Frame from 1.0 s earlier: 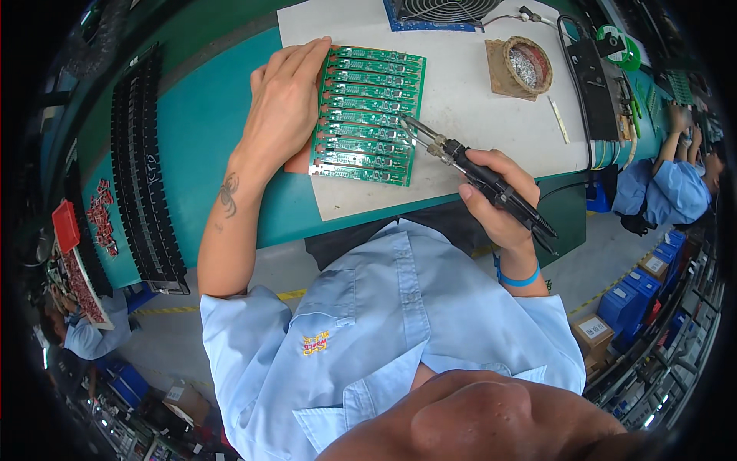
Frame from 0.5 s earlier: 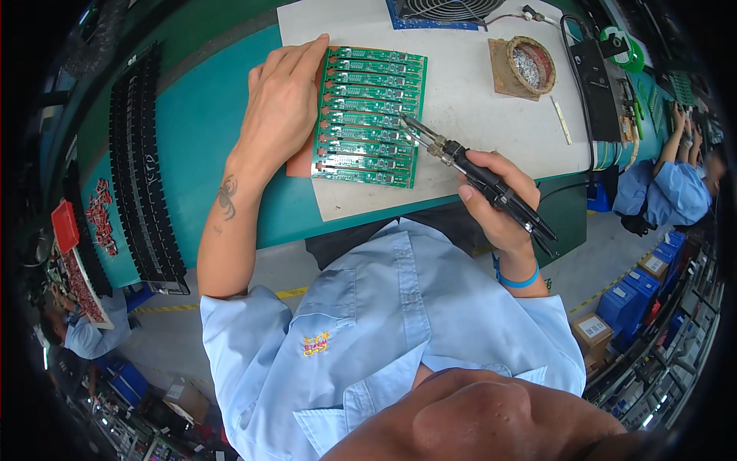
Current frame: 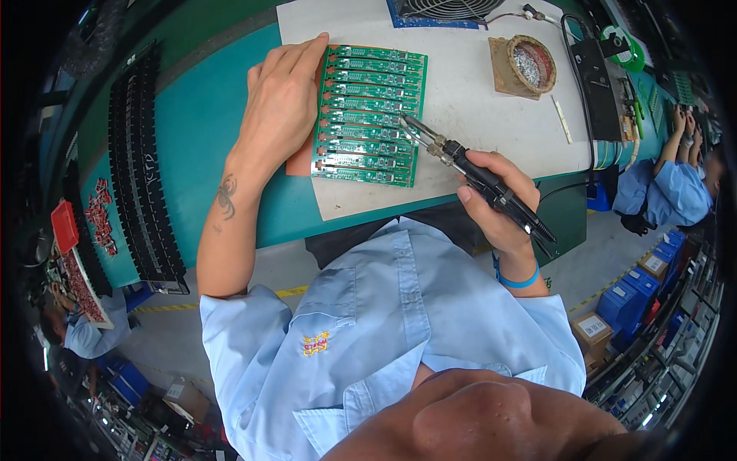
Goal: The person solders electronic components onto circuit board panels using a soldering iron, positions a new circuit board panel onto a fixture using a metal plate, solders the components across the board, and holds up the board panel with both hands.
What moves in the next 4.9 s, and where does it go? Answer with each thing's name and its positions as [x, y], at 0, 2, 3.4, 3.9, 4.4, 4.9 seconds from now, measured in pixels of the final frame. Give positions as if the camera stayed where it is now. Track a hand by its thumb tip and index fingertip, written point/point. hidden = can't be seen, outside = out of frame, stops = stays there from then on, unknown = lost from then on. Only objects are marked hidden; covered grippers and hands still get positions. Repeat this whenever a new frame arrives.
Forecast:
black soldering iron: [484, 181] [489, 166] [488, 168] [488, 167] [493, 157] [489, 155]
right hand: [459, 194]/[466, 155] [463, 180]/[470, 140] [465, 183]/[470, 144] [464, 182]/[470, 141] [469, 172]/[477, 132] [462, 169]/[469, 130]

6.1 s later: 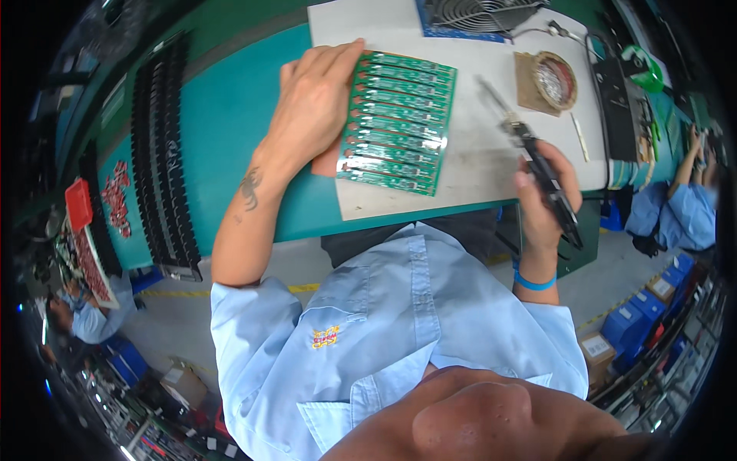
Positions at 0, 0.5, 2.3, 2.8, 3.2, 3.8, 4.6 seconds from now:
black soldering iron: [539, 168] [515, 168] [512, 148] [552, 163] [577, 145] [574, 142] [569, 156]
green circuit board panel: [397, 121] [413, 123] [411, 121] [403, 122] [396, 130] [319, 74] hidden
left hand: [351, 82]/[366, 47] [340, 81]/[363, 48] [344, 81]/[362, 49] [356, 77]/[363, 50] [374, 70]/[372, 52] [278, 13]/[283, 10] [241, 45]/[263, 46]
right hand: [522, 174]/[543, 141] [490, 179]/[500, 142] [486, 159]/[499, 121] [524, 161]/[545, 129] [555, 143]/[581, 126] [554, 139]/[577, 122] [569, 139]/[590, 131]

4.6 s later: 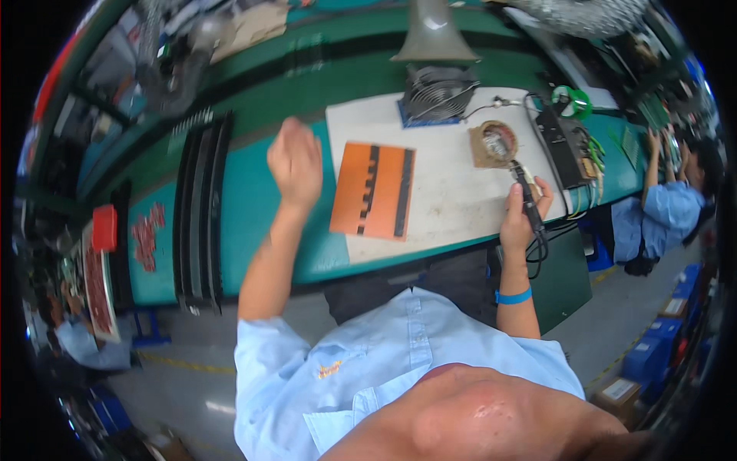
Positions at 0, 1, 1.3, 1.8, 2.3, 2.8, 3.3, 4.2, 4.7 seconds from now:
black soldering iron: [527, 201] [525, 199] [529, 170] [517, 200] [506, 195] [533, 211] [512, 149] [505, 152] [505, 152]
left hand: [294, 128]/[306, 132] [375, 400]/[401, 336] [239, 448]/outside [328, 271]/[503, 240] [369, 269]/[584, 315] [383, 275]/[554, 333] [325, 289]/[313, 298] [404, 249]/[451, 275] [451, 293]/[447, 312]
right hand: [523, 186]/[539, 175] [511, 189]/[529, 178] [513, 194]/[518, 174] [503, 194]/[522, 183] [491, 188]/[514, 174] [516, 197]/[538, 194] [533, 170]/[516, 155] [395, 288]/[410, 325] [476, 212]/[419, 234]

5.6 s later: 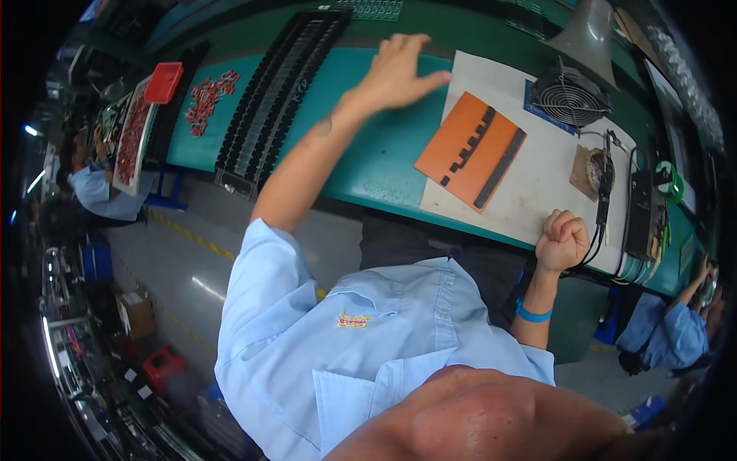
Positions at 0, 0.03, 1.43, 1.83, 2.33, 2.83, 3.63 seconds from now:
green circuit board panel: [373, 8] [373, 8] [429, 16] [418, 12] [452, 142] [454, 153] [460, 148]
left hand: [452, 82]/[429, 43] [445, 69]/[417, 31] [421, 4]/outside [377, 6]/[374, 2] [388, 134]/[393, 115] [400, 137]/[401, 116] [404, 143]/[397, 114]
right hand: [560, 223]/[558, 238] [560, 226]/[558, 241] [550, 215]/[545, 218] [550, 207]/[544, 205] [499, 184]/[515, 156] [500, 189]/[508, 166] [499, 190]/[507, 166]

